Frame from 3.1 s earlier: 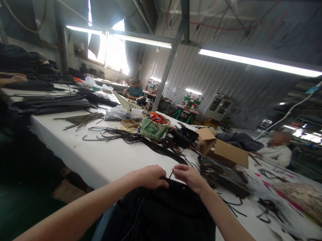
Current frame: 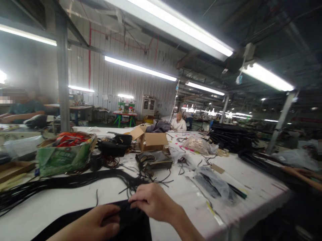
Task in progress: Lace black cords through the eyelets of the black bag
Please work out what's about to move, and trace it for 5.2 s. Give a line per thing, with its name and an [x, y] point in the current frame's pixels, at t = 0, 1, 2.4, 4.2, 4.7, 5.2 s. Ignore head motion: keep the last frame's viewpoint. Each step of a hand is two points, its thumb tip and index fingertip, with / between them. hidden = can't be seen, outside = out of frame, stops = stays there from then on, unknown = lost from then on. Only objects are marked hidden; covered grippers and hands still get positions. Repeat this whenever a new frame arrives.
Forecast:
black fabric bag: [108, 222] outside outside outside outside outside
black drawstring cord: [97, 197] [140, 220] [143, 220] [176, 207] hidden hidden
left hand: [124, 228]/[125, 216] [126, 214]/[127, 218] [139, 217]/[138, 221] [128, 195]/[124, 183] [138, 223]/[131, 210] [140, 233]/[141, 226]
right hand: [132, 206]/[128, 204] [149, 227]/[144, 223] [147, 228]/[146, 226] [199, 201]/[198, 197] unknown

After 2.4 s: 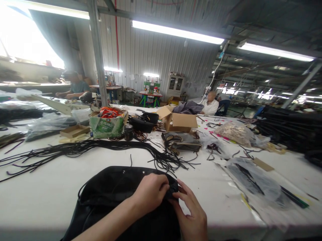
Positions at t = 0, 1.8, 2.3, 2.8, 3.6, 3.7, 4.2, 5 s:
black fabric bag: [123, 204] [125, 200] [123, 202] [126, 202] [124, 207] [123, 207] [123, 212] [125, 217]
black drawstring cord: [170, 189] [204, 190] hidden hidden [168, 173] [168, 173] [166, 173] [174, 198]
left hand: [168, 187]/[167, 190] [159, 167]/[155, 156] [168, 192]/[161, 179] [168, 199]/[168, 194] [171, 210]/[173, 204] [171, 210]/[173, 200] [173, 208]/[175, 191] [141, 174]/[144, 173]
right hand: [176, 199]/[175, 197] [236, 193]/[234, 189] unknown

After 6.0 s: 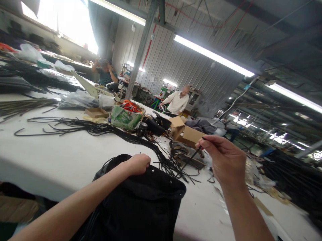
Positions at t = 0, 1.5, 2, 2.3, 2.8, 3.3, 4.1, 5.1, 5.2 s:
black fabric bag: [133, 204] [137, 198] [136, 201] [136, 202] [136, 202] [136, 201] [135, 201] [139, 196] [137, 194]
black drawstring cord: [190, 159] [147, 148] [148, 164] [153, 170] [152, 170] [151, 170] [152, 170] [157, 159] [156, 158]
left hand: [146, 165]/[148, 167] [156, 145]/[154, 146] [145, 172]/[146, 176] [148, 178]/[148, 182] [147, 174]/[146, 181] [144, 173]/[144, 180] [147, 173]/[144, 179] [147, 171]/[140, 166] [144, 179]/[133, 177]
right hand: [200, 142]/[203, 137] [168, 180]/[168, 177] [155, 174]/[150, 170] [157, 176]/[149, 169] [156, 176]/[149, 170] [157, 176]/[149, 170] [156, 176]/[148, 172] [161, 147]/[159, 152] [161, 143]/[160, 148]

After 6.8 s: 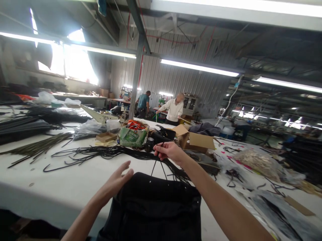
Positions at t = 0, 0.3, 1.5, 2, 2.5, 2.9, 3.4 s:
black fabric bag: [155, 211] [156, 221] [223, 224] [179, 229] [158, 212] [166, 201] [166, 201]
black drawstring cord: [158, 161] [159, 171] [201, 154] [195, 181] [180, 192] [183, 188] [205, 176]
left hand: [134, 168]/[132, 162] [162, 164]/[164, 172] [212, 144]/[214, 155] [197, 170]/[196, 171] [179, 186]/[181, 188] [185, 184]/[186, 185] [210, 182]/[212, 187]

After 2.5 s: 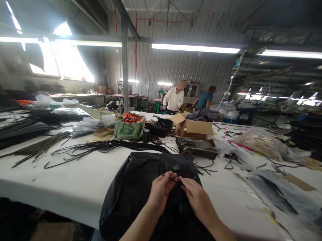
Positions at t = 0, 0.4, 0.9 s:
black fabric bag: [146, 197] [153, 187] [153, 187]
black drawstring cord: [172, 177] [172, 174] [191, 161]
left hand: [169, 172]/[172, 174] [173, 169]/[176, 171] [196, 165]/[199, 170]
right hand: [184, 186]/[178, 178] [188, 192]/[187, 178] [197, 172]/[196, 158]

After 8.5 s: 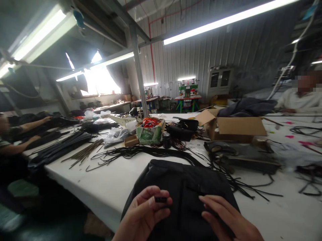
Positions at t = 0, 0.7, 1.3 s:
black drawstring cord: [160, 199] [181, 219] [166, 218]
left hand: [155, 198]/[158, 190] [181, 223]/[192, 220] [165, 219]/[169, 212]
right hand: [205, 220]/[198, 201] [190, 224]/[179, 216] [220, 216]/[210, 208]

